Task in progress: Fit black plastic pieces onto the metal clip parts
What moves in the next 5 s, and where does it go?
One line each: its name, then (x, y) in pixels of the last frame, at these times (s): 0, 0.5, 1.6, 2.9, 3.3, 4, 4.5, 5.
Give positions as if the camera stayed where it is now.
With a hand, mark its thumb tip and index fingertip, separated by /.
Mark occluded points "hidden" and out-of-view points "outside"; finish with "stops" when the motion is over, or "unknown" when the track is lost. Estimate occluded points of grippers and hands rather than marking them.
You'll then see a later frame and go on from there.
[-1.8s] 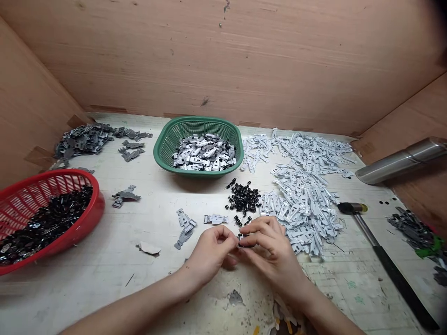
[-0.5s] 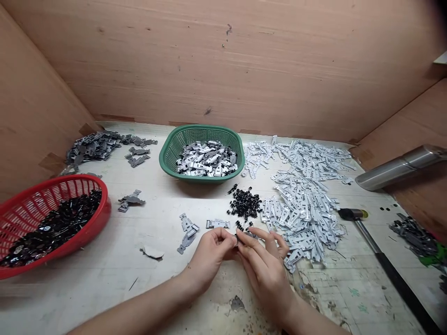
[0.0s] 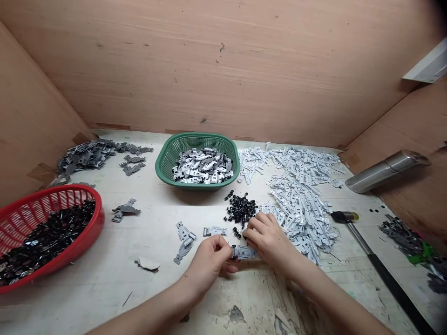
white slotted clip cover: hidden hidden (269, 245) (247, 248) stops
right hand: (251, 234)/(249, 239) (250, 230)/(250, 238) (264, 245)/(262, 244) (259, 242)/(261, 253) (258, 245)/(265, 250) (257, 247)/(265, 255) (262, 247)/(266, 255) (262, 248)/(268, 257)

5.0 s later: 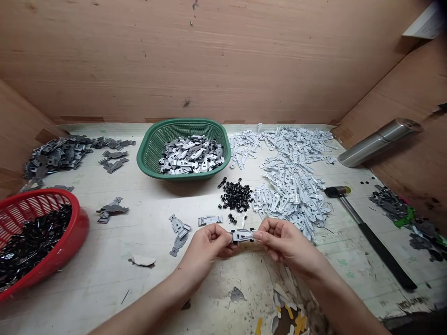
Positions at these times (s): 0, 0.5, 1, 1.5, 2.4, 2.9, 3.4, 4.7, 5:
grey metal base plate: (210, 220) (210, 220) (210, 220) (210, 220) (216, 225) (230, 256) (240, 249) (241, 243) (237, 237)
black plastic wheel piece: hidden hidden hidden hidden hidden hidden (251, 220) (236, 240) (227, 237)
left hand: (235, 233)/(231, 241) (231, 234)/(229, 243) (230, 234)/(227, 241) (233, 235)/(227, 242) (214, 226)/(216, 228) (220, 244)/(223, 240) (236, 257)/(230, 251) (236, 240)/(234, 251) (224, 235)/(224, 244)
right hand: (256, 232)/(263, 240) (254, 233)/(260, 236) (253, 238)/(260, 242) (255, 242)/(256, 246) (225, 186)/(230, 190) (247, 221)/(245, 228) (253, 227)/(249, 231) (247, 251)/(240, 249) (247, 216)/(244, 219)

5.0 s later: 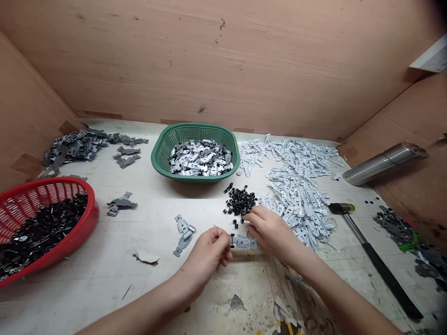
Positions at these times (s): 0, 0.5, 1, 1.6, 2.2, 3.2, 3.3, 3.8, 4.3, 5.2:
black plastic wheel piece: hidden (261, 223) (254, 247) (253, 239) (252, 239) hidden hidden hidden hidden hidden
white slotted clip cover: hidden hidden hidden hidden (263, 238) (242, 241) stops
right hand: (253, 222)/(249, 225) (266, 227)/(263, 231) (265, 254)/(262, 258) (269, 229)/(271, 231) (270, 240)/(266, 240) (251, 241)/(249, 240) (249, 241)/(249, 240) (262, 234)/(265, 236) (247, 221)/(245, 228) (262, 247)/(259, 250)

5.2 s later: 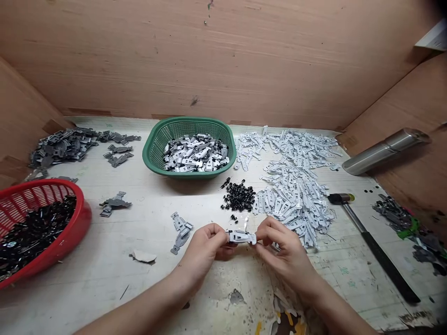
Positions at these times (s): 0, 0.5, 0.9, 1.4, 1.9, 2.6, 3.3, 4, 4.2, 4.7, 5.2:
black plastic wheel piece: hidden hidden hidden (245, 222) (250, 232) (250, 236) stops
white slotted clip cover: (242, 237) (243, 236) (243, 238) (242, 237) (242, 237) (242, 244) (239, 264) stops
right hand: (260, 242)/(257, 246) (261, 240)/(260, 246) (261, 241)/(259, 246) (249, 226)/(247, 226) (261, 233)/(250, 233) (261, 245)/(253, 250) (250, 266)/(255, 264) (248, 231)/(249, 237) (251, 231)/(250, 237) (252, 229)/(250, 236) (254, 233)/(251, 238)

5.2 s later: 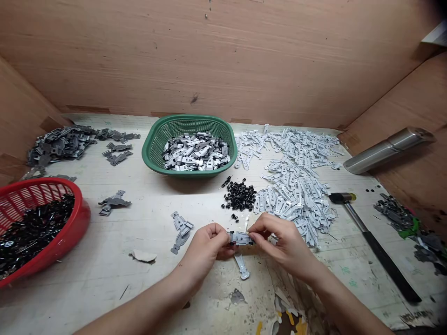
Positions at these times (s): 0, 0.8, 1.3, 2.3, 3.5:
white slotted clip cover: (242, 266) (242, 266) (248, 279) (247, 237) (243, 238)
right hand: (255, 233)/(252, 238) (252, 267)/(254, 264) (267, 295)/(253, 289) (259, 236)/(256, 234) (251, 236)/(256, 242)

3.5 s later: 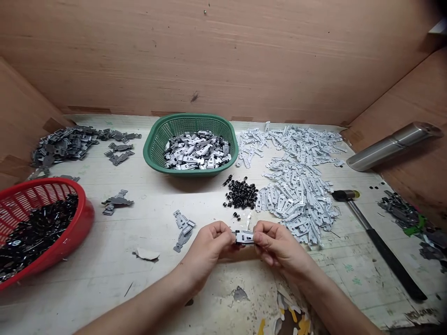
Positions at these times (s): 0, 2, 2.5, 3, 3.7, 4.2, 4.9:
grey metal base plate: (244, 239) (230, 231) hidden hidden hidden hidden hidden
black plastic wheel piece: (236, 236) (223, 228) hidden hidden hidden hidden hidden
black plastic wheel piece: (253, 237) (244, 229) hidden hidden hidden hidden hidden
white slotted clip cover: (244, 236) (235, 230) hidden hidden hidden hidden hidden
grey metal base plate: hidden hidden (189, 291) (189, 291) (242, 256) (240, 233) (247, 251)
black plastic wheel piece: hidden hidden hidden hidden hidden (240, 227) (237, 249)
left hand: (236, 236)/(231, 240) (237, 227)/(234, 232) unknown
right hand: (253, 234)/(258, 240) (247, 231)/(249, 237) (218, 204)/(218, 202) (248, 218)/(242, 222) (248, 214)/(242, 218) (250, 234)/(244, 238) (243, 220)/(236, 221)

